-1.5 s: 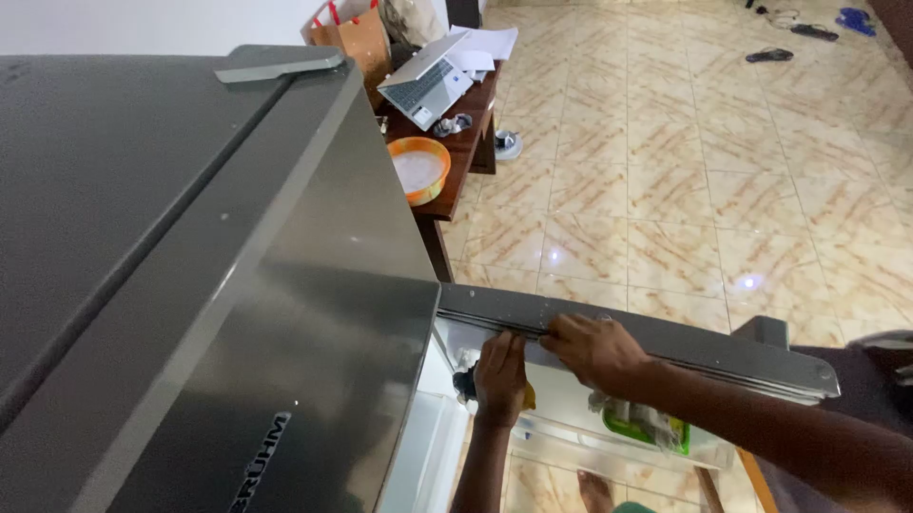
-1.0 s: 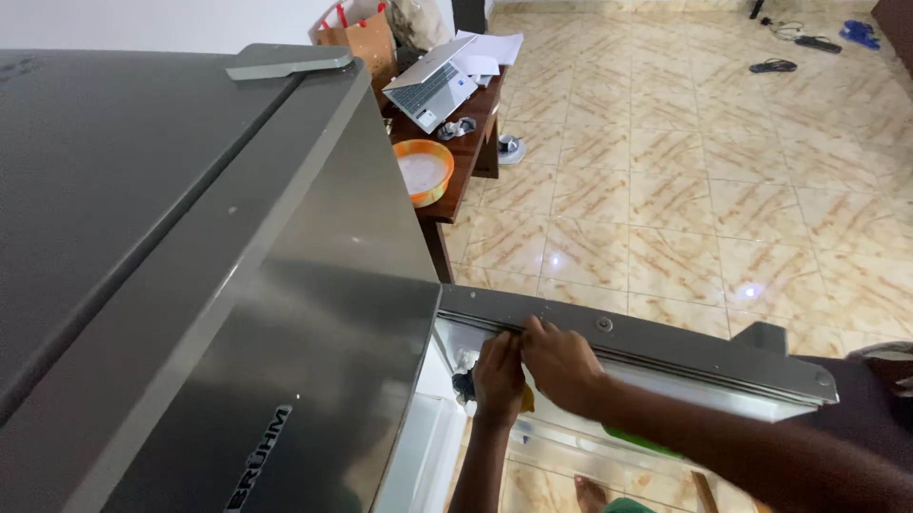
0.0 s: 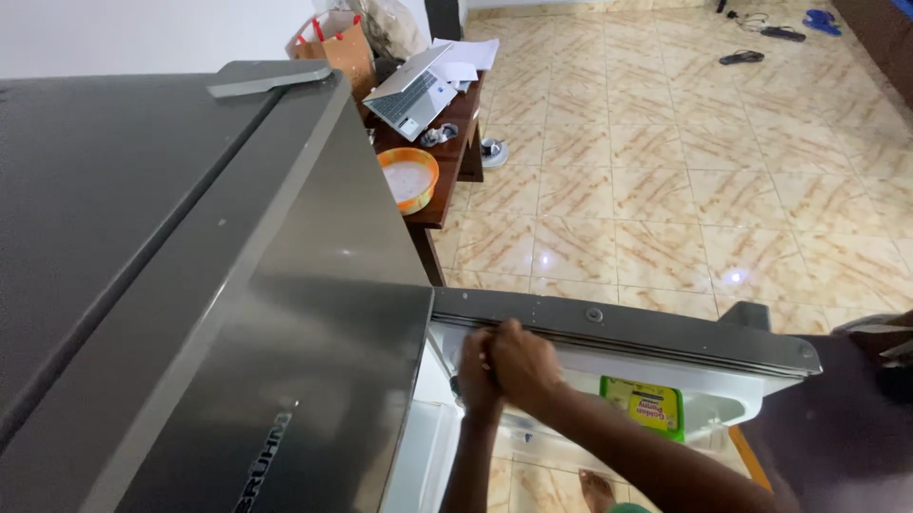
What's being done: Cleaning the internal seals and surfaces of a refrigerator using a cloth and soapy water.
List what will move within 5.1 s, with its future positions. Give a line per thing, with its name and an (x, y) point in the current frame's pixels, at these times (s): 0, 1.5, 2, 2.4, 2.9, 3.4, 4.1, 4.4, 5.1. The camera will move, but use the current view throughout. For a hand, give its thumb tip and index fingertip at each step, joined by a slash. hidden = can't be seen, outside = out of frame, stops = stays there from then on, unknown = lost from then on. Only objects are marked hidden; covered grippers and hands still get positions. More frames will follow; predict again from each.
grey lower refrigerator door: (596, 356) (588, 357) (588, 357) (588, 357) (600, 371) (588, 367) (590, 369) (587, 371) (593, 379)
dirty beige cleaning cloth: hidden hidden (519, 380) hidden hidden hidden hidden hidden (589, 435)
left hand: (489, 347)/(492, 338) (430, 367)/(425, 340) (438, 370)/(424, 339) (430, 366)/(422, 341) (485, 293)/(485, 283) (486, 309)/(469, 282) (488, 309)/(473, 285) stops
right hand: (505, 362)/(510, 347) (481, 363)/(477, 342) (446, 350)/(446, 329) (466, 352)/(463, 338) (472, 360)/(473, 343) (484, 360)/(485, 344) (499, 388)/(513, 357) (496, 378)/(495, 349) (586, 407)/(584, 370)

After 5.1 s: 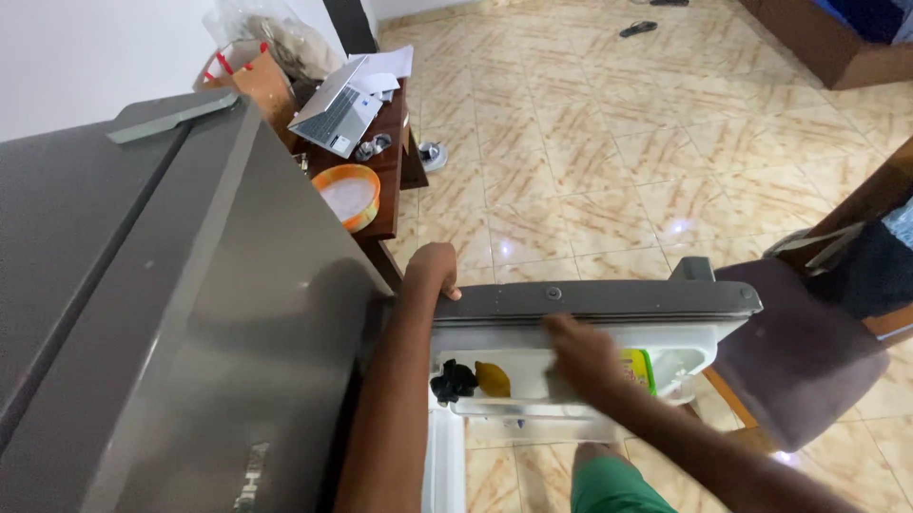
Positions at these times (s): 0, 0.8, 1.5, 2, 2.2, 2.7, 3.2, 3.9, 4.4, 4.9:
grey lower refrigerator door: (561, 336) (556, 343) (552, 343) (547, 347) (551, 346) (549, 348) (550, 344) (547, 340) (548, 325) (544, 306)
dirty beige cleaning cloth: (565, 386) (588, 394) (629, 394) (535, 400) (627, 400) (701, 408) (781, 416) (823, 418) (638, 393) (729, 330)
right hand: (558, 361)/(549, 328) (592, 358)/(584, 335) (629, 361)/(622, 332) (524, 382)/(540, 352) (657, 366)/(645, 337) (590, 367)/(592, 346) (671, 368)/(671, 338) (707, 369)/(733, 321) (662, 320)/(663, 299) (640, 284)/(626, 265)

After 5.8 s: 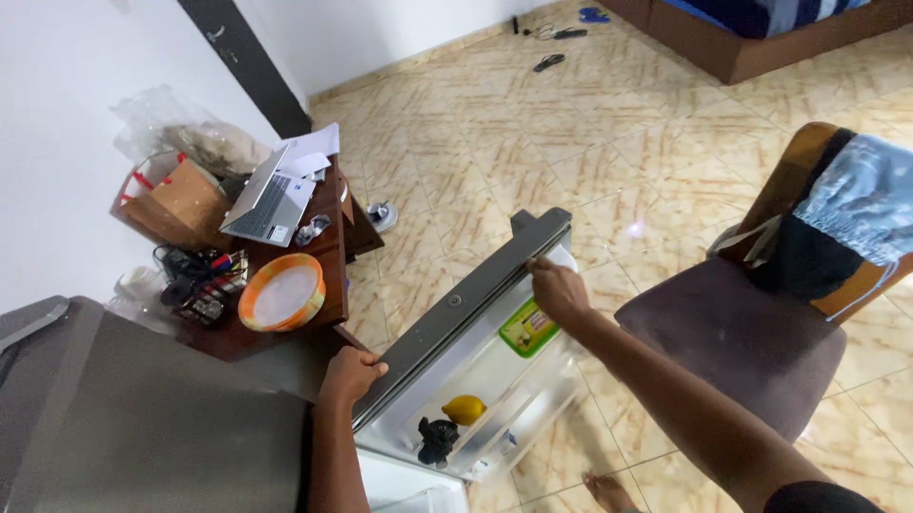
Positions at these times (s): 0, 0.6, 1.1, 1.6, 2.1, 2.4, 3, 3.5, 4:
grey lower refrigerator door: (478, 335) (473, 330) (469, 326) (457, 326) (447, 338) (444, 350) (452, 353) (443, 406) (443, 406)
dirty beige cleaning cloth: (575, 368) (519, 372) (480, 420) (550, 336) (472, 417) (572, 326) (493, 402) (528, 447) (518, 452)
left hand: (386, 366)/(378, 360) (386, 364)/(376, 360) (385, 360)/(376, 355) (387, 360)/(377, 357) (386, 361)/(373, 362) (385, 361)/(376, 353) (384, 361)/(377, 350) (483, 425)/(484, 418) (471, 410)/(479, 436)
right hand: (538, 272)/(526, 265) (513, 316)/(493, 300) (446, 348)/(438, 345) (499, 298)/(490, 289) (464, 363)/(447, 346) (502, 302)/(495, 289) (477, 368)/(462, 364) (505, 406)/(493, 405) (544, 423)/(533, 415)

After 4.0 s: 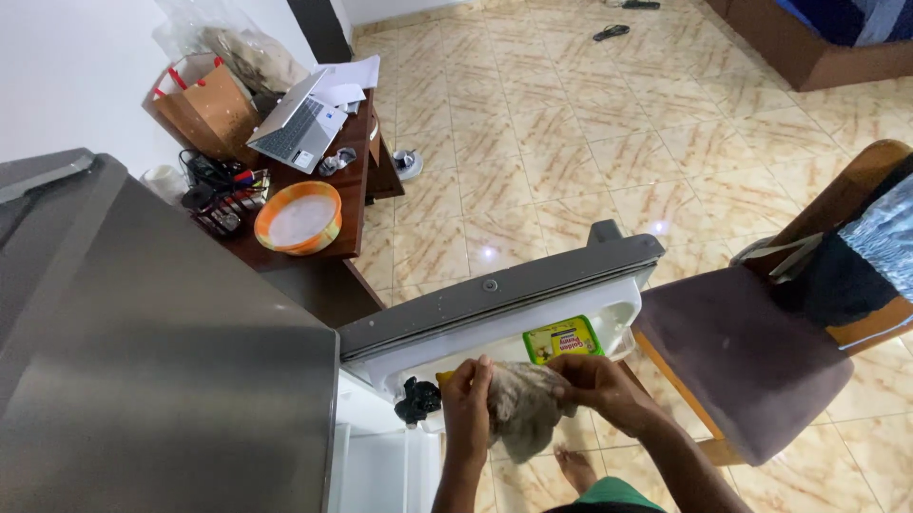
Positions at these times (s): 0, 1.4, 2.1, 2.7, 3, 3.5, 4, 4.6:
grey lower refrigerator door: (499, 325) (499, 325) (517, 331) (503, 332) (509, 327) (521, 327) (530, 324) (534, 325)
dirty beige cleaning cloth: (524, 405) (555, 438) (669, 341) (655, 336) (647, 334) (655, 325) (649, 324) (650, 360)
left hand: (485, 359)/(489, 383) (540, 382)/(534, 381) (538, 373)/(538, 346) (538, 373)/(533, 347) (537, 368)/(534, 343) (532, 368)/(532, 340) (531, 366)/(530, 338) (524, 365)/(529, 339)
right hand: (555, 384)/(544, 375) (576, 387)/(565, 393) (609, 366)/(590, 342) (591, 369)/(586, 352) (605, 375)/(586, 354) (597, 359)/(589, 346) (572, 347)/(566, 338) (627, 340)/(611, 317)

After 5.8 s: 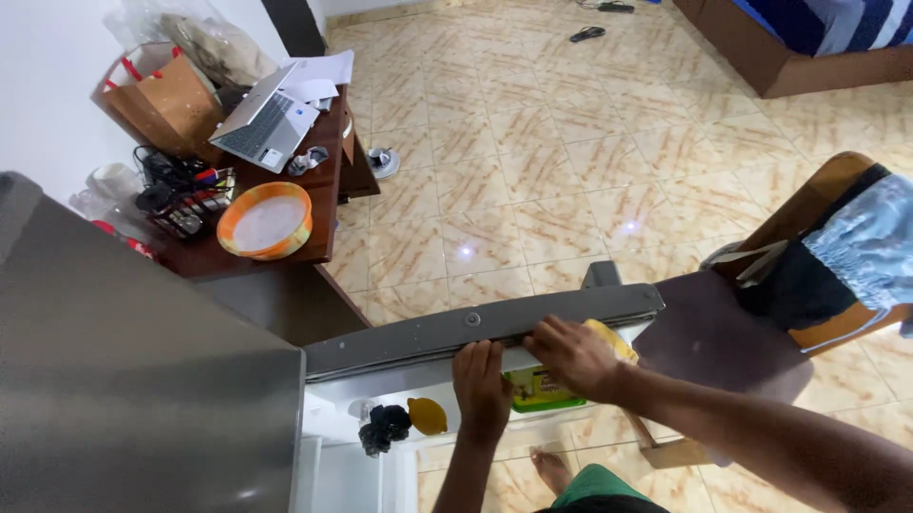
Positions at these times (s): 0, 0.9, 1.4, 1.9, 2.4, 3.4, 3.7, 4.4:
dirty beige cleaning cloth: (611, 342) (638, 347) (604, 397) (604, 383) (656, 377) (553, 405) (572, 411) (587, 384)
left hand: (502, 374)/(500, 344) (499, 371)/(501, 343) (499, 373)/(502, 346) (506, 373)/(501, 347) (498, 371)/(504, 347) (490, 360)/(494, 344) (433, 323)/(424, 320) (414, 384)/(406, 382)
right hand: (548, 372)/(531, 344) (572, 365)/(560, 339) (583, 373)/(563, 339) (531, 383)/(525, 355) (588, 362)/(579, 336) (530, 362)/(524, 340) (552, 351)/(553, 336) (542, 352)/(533, 340)

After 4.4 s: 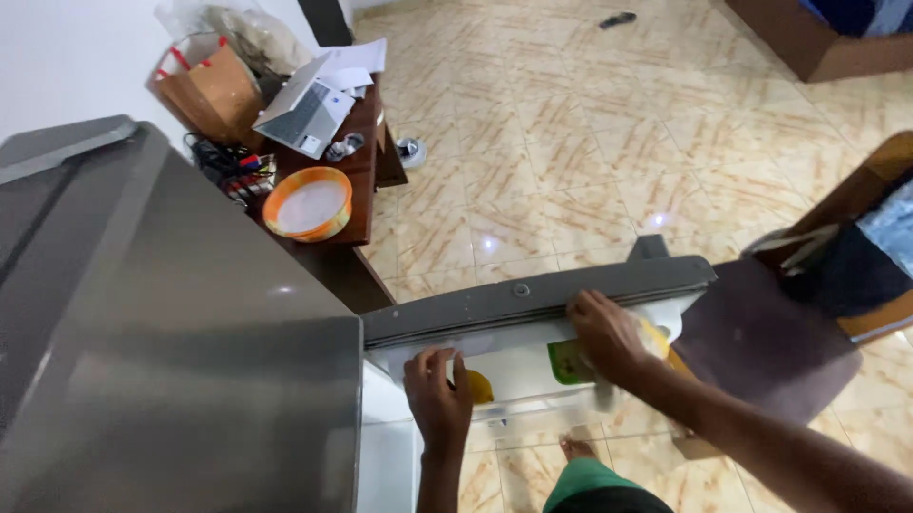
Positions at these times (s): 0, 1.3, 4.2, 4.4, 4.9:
dirty beige cleaning cloth: (628, 359) (561, 405) (467, 187) (400, 146) (347, 136)
left hand: (459, 355)/(451, 352) (410, 373)/(406, 364) (478, 234)/(462, 228) (405, 148)/(394, 148) (325, 145)/(325, 148)
right hand: (581, 328)/(572, 317) (534, 355)/(520, 338) (456, 148)/(437, 148) (391, 133)/(380, 127) (359, 113)/(353, 112)

